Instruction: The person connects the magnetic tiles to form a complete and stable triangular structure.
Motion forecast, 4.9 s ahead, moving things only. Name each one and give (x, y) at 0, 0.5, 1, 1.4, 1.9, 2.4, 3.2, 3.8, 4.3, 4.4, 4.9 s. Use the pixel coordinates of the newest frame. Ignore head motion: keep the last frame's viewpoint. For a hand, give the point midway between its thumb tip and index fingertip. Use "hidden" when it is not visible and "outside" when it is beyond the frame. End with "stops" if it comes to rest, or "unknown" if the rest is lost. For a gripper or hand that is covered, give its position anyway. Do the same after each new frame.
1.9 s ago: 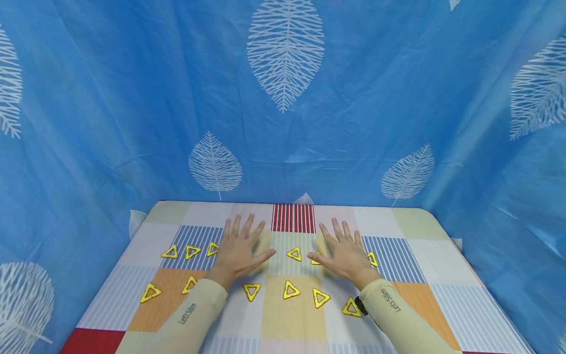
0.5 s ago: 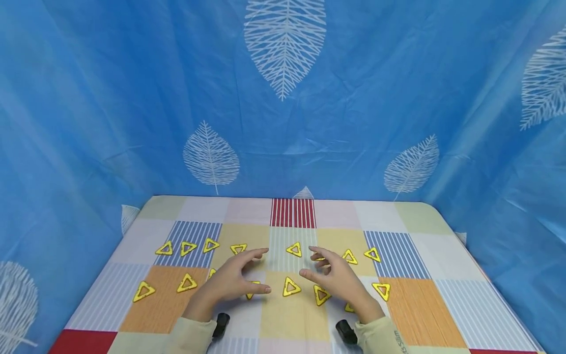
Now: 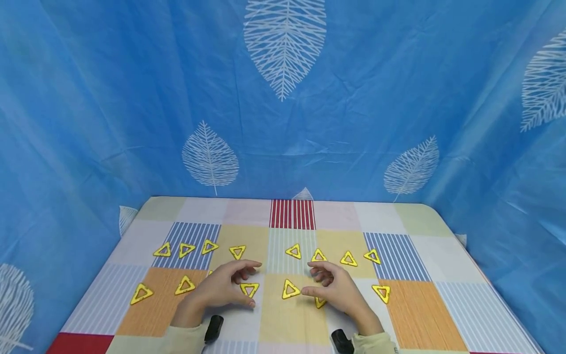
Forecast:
yellow and red triangular magnetic tile: (249, 289) (249, 289) (268, 287) (270, 290) (270, 290) (270, 289) (271, 285) (275, 285) stops
yellow and red triangular magnetic tile: (290, 290) (290, 290) (290, 290) (290, 289) (289, 288) (290, 288) (294, 277) (291, 281) (286, 282) stops
left hand: (261, 286) (254, 294) (270, 290) (273, 290) (272, 290) (272, 288) (273, 284) (277, 285) (277, 288) (276, 288) (262, 284)
right hand: (306, 278) (291, 285) (288, 291) (290, 289) (290, 288) (291, 289) (295, 278) (291, 282) (285, 285) stops

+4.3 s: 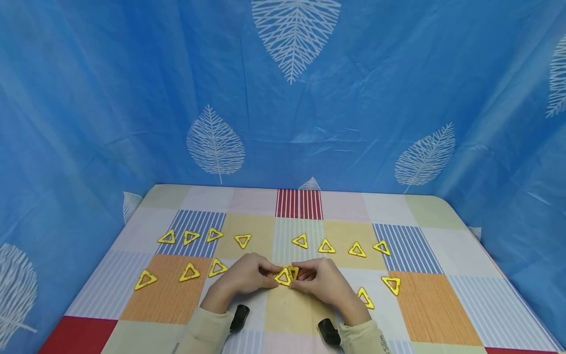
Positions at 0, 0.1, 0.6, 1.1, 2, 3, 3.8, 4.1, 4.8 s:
yellow and red triangular magnetic tile: (217, 267) (217, 267) (217, 267) (217, 267) (223, 269) (267, 261) (285, 273) stops
left hand: (283, 279) (283, 279) (269, 275) (223, 266) (220, 269) (266, 259) (285, 273) (285, 271) (286, 268)

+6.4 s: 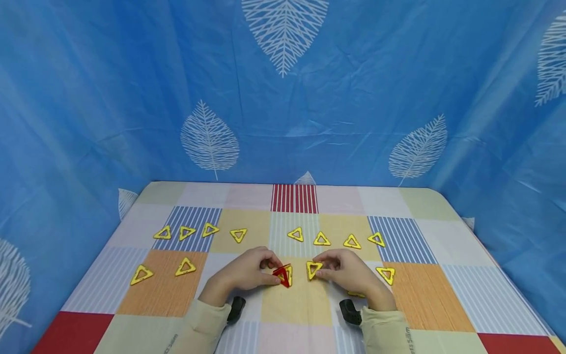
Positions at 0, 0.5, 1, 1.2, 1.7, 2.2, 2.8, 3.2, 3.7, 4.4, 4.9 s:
yellow and red triangular magnetic tile: (284, 277) (283, 276) (284, 275) (284, 274) (284, 269) (284, 256) hidden hidden hidden hidden hidden
yellow and red triangular magnetic tile: (287, 271) (287, 271) (286, 268) (286, 267) (287, 261) (288, 250) hidden hidden hidden hidden hidden
yellow and red triangular magnetic tile: (282, 275) (281, 274) (281, 272) (282, 271) (281, 266) (281, 253) stops
yellow and red triangular magnetic tile: (313, 268) (299, 273) (291, 272) (291, 270) (291, 264) (291, 251) stops
yellow and red triangular magnetic tile: (238, 235) (238, 235) (238, 235) (238, 235) (238, 235) (238, 235) (239, 235) (245, 240) (279, 279) stops
left hand: (283, 277) (283, 276) (283, 276) (282, 276) (281, 262) (262, 247) (241, 235) (248, 243) (281, 281) stops
right hand: (315, 270) (301, 275) (290, 273) (288, 273) (287, 267) (288, 255) (289, 255) (288, 255) (290, 253) (299, 246) (327, 240)

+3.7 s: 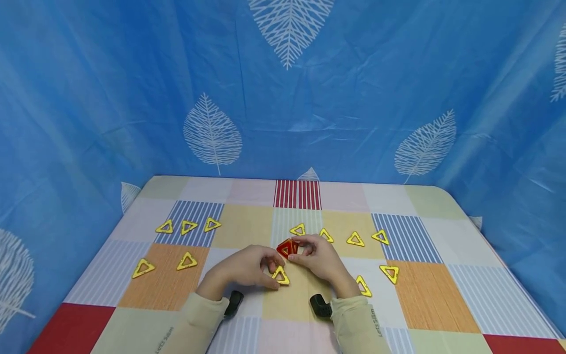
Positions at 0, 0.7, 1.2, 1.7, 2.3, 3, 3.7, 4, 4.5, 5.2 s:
yellow and red triangular magnetic tile: (326, 235) (326, 235) (326, 235) (325, 236) (325, 235) (310, 268) (300, 274) stops
left hand: (283, 278) (282, 281) (283, 282) (284, 283) (286, 274) (290, 274) (289, 277) (286, 278) (286, 278) (265, 268)
right hand: (292, 249) (301, 243) (330, 238) (331, 238) (331, 238) (316, 266) (304, 275) (300, 279) stops

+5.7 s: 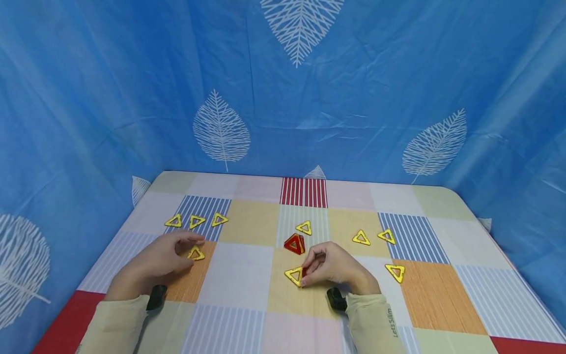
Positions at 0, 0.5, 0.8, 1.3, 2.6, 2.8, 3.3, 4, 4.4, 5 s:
yellow and red triangular magnetic tile: (195, 254) (200, 254) (202, 254) (220, 247) (299, 266) (298, 265) (298, 265) (295, 264) (295, 267) (300, 279)
left hand: (202, 253) (200, 251) (199, 255) (220, 244) (299, 266) (299, 266) (300, 268) (299, 269) (297, 273) (298, 281)
right hand: (304, 278) (305, 278) (305, 278) (305, 278) (305, 273) (305, 272) (306, 271) (305, 271) (319, 260) (356, 278)

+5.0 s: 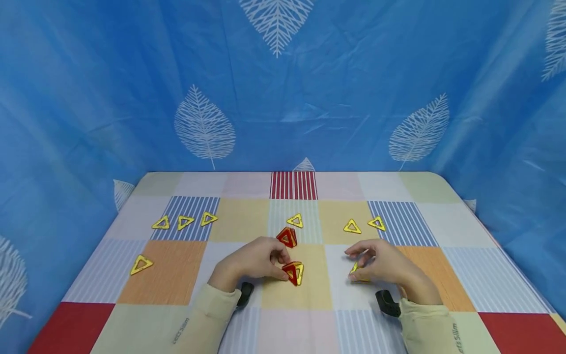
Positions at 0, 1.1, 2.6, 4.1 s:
yellow and red triangular magnetic tile: (291, 272) (294, 272) (294, 264) (313, 251)
yellow and red triangular magnetic tile: (356, 271) (349, 267) (304, 262) (322, 250)
left hand: (290, 275) (291, 274) (291, 268) (216, 248)
right hand: (348, 268) (354, 269) (300, 269) (320, 254)

